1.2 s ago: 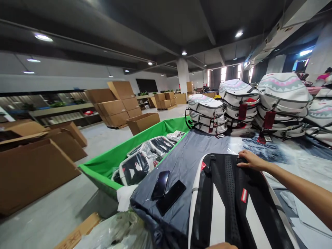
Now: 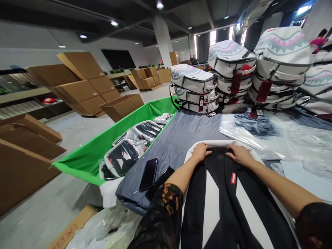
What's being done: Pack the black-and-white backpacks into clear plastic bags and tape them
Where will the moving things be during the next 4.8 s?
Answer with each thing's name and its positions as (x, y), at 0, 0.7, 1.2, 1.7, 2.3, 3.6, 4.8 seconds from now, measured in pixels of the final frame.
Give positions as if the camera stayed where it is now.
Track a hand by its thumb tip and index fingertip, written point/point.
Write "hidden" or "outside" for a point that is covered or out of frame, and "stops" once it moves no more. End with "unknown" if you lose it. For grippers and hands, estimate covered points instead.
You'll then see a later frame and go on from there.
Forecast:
black-and-white backpack: (228, 201) (225, 185) (224, 187) (223, 186) (224, 194) (218, 176) (218, 184)
left hand: (212, 152)/(211, 151) (228, 164)/(222, 151) (226, 154)/(221, 144) (232, 207)/(226, 206) (224, 195)/(226, 180) (227, 179)/(222, 158) (231, 175)/(223, 157)
right hand: (228, 153)/(228, 150) (238, 142)/(235, 138) (229, 149)/(226, 145) (221, 179)/(213, 169) (221, 240)/(220, 240) (253, 138)/(259, 142) (237, 128)/(242, 136)

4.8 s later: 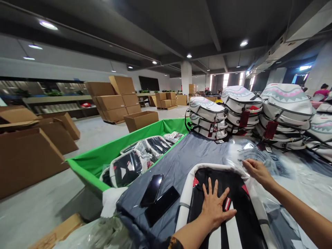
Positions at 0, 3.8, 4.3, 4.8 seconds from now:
black-and-white backpack: (220, 218) hidden (222, 232) (216, 200)
clear plastic bag: (262, 169) hidden (224, 242) (214, 221)

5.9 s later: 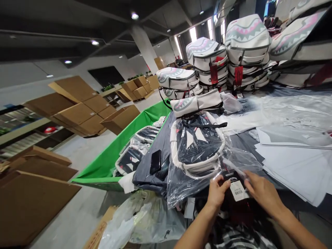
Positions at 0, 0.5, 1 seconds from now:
left hand: (233, 181)/(228, 186) (234, 179)/(232, 180) (235, 182)/(233, 184)
right hand: (245, 180)/(242, 173) (243, 197)/(234, 194) (251, 199)/(240, 199)

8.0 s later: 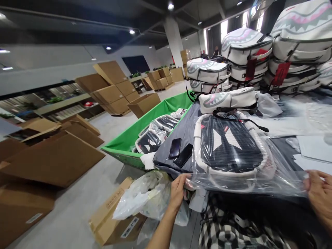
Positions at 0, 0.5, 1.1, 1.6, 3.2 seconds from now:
left hand: (184, 175)/(190, 176) (235, 186)/(226, 179) (224, 171)/(225, 175) (225, 168)/(223, 177) (227, 168)/(225, 176)

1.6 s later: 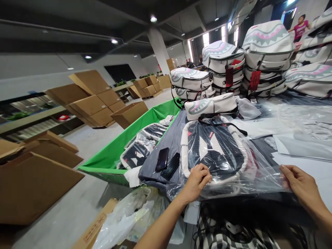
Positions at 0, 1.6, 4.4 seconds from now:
left hand: (212, 174)/(211, 183) (213, 174)/(212, 182) (198, 178)/(194, 180)
right hand: (281, 166)/(282, 169) (278, 174)/(287, 180) (218, 183)/(228, 184)

